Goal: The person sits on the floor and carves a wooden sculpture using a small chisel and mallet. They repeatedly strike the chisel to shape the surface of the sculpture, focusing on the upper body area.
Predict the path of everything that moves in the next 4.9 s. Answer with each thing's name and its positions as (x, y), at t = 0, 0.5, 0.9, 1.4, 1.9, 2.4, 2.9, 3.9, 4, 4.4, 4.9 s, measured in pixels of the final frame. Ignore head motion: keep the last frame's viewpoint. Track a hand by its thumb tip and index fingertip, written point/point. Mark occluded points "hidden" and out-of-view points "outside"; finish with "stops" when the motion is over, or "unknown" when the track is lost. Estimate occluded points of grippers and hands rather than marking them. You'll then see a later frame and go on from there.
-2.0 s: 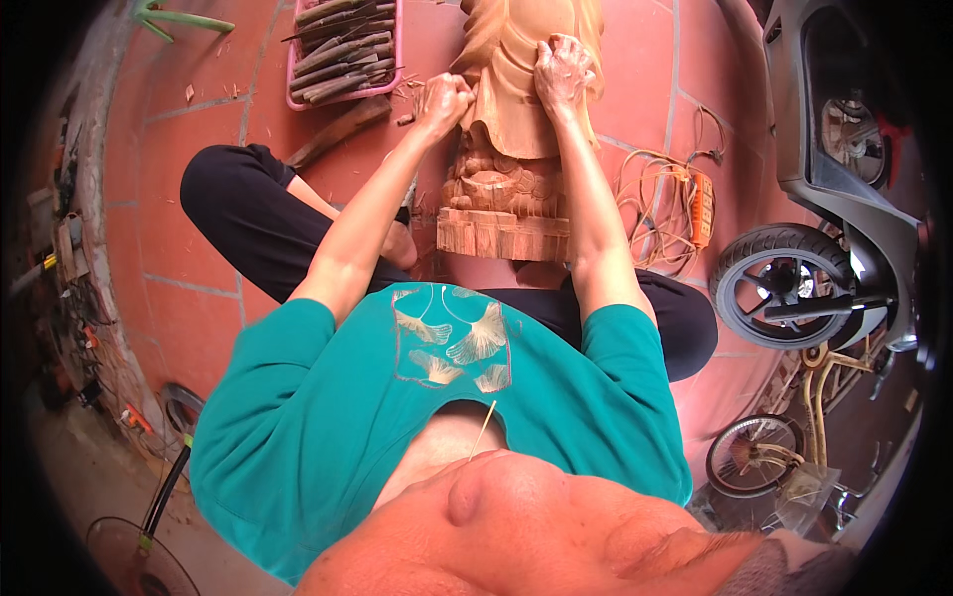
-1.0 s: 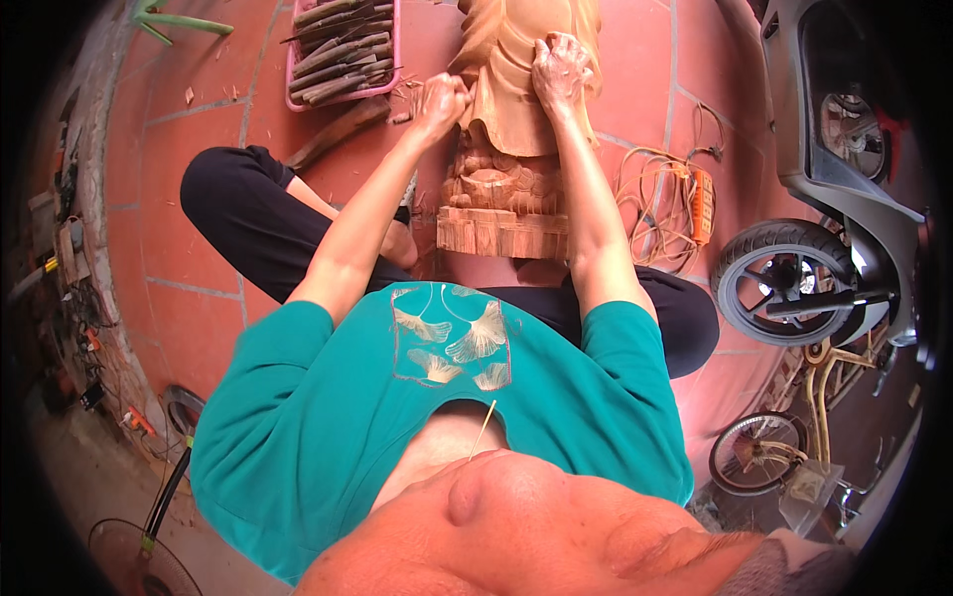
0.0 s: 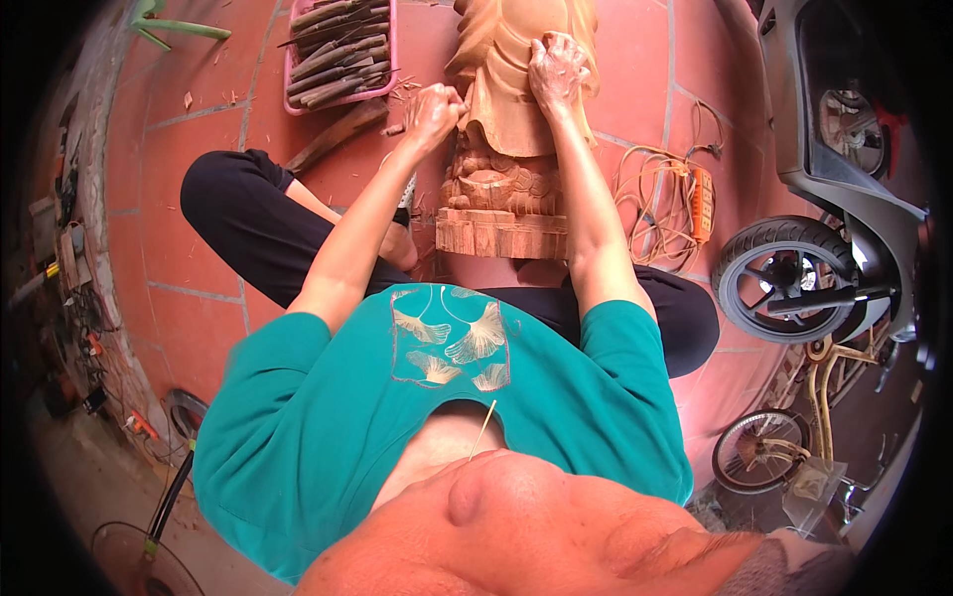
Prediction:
small carving chisel: (421, 118) (420, 122) (423, 110) (424, 113) (424, 113) (422, 117) (421, 118) (410, 135) (407, 124) (423, 86) (420, 81)
left hand: (466, 105)/(458, 103) (464, 109)/(457, 105) (464, 100)/(458, 97) (461, 105)/(458, 101) (464, 103)/(459, 100) (467, 104)/(460, 103) (463, 105)/(457, 102) (447, 108)/(439, 108) (446, 100)/(437, 98) (460, 69)/(459, 67) (458, 66)/(459, 65)

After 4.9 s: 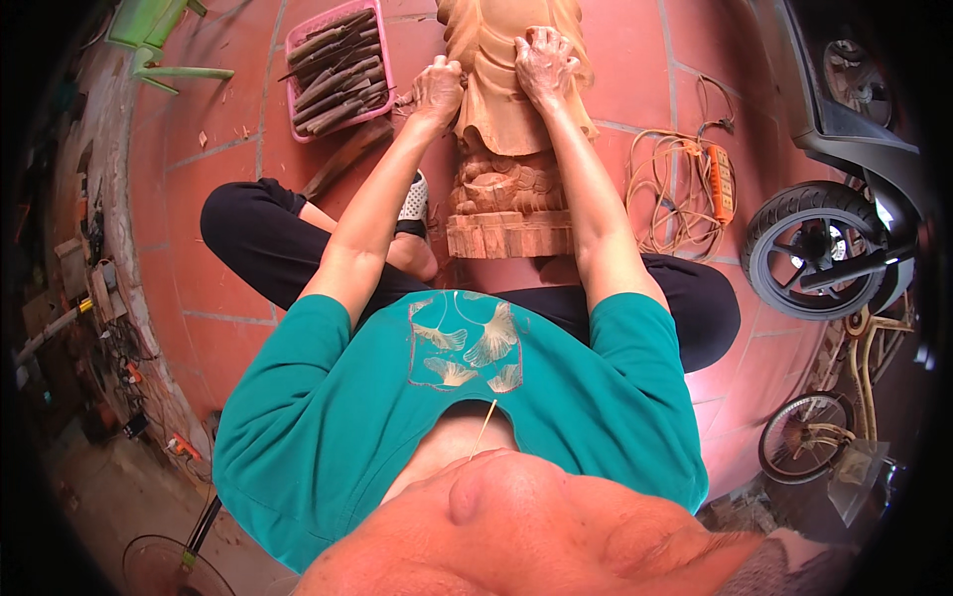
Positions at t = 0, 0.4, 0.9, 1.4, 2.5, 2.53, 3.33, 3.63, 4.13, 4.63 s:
small carving chisel: (426, 92) (421, 107) (429, 102) (430, 107) (429, 138) (429, 142) (422, 82) (424, 111) (428, 74) (427, 82)
left hand: (460, 74)/(461, 73) (461, 96)/(456, 96) (468, 87)/(463, 89) (468, 89)/(463, 95) (472, 107)/(464, 105) (474, 115)/(466, 112) (469, 77)/(464, 75) (472, 109)/(469, 105) (471, 70)/(465, 71) (471, 81)/(469, 79)

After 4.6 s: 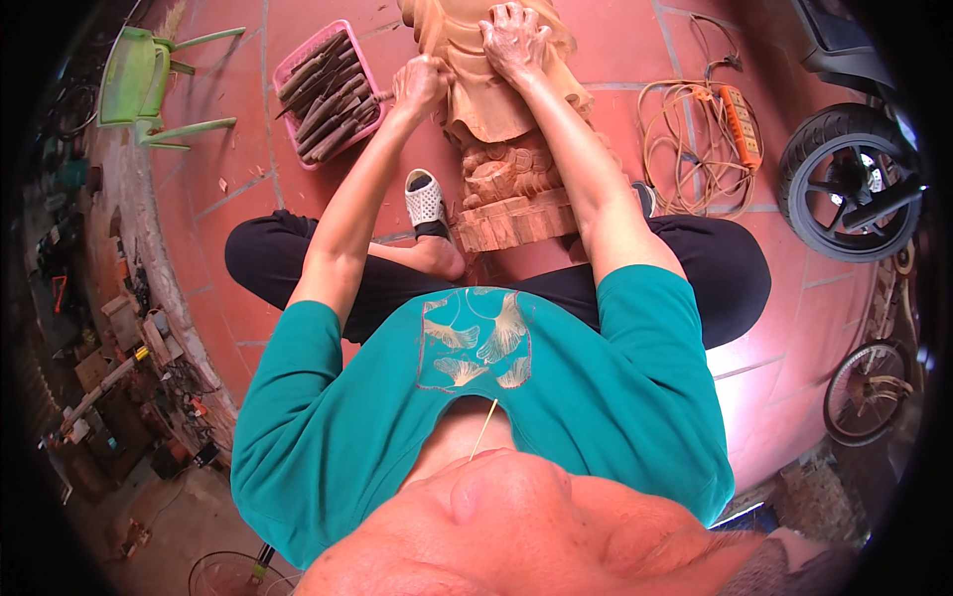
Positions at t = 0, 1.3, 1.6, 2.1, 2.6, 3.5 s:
small carving chisel: (408, 89) (418, 111) (418, 129) (418, 129) (410, 122) (398, 85)
left hand: (450, 77)/(449, 75) (464, 87)/(454, 87) (461, 103)/(461, 105) (459, 108)/(458, 108) (457, 102)/(449, 99) (420, 63)/(417, 59)

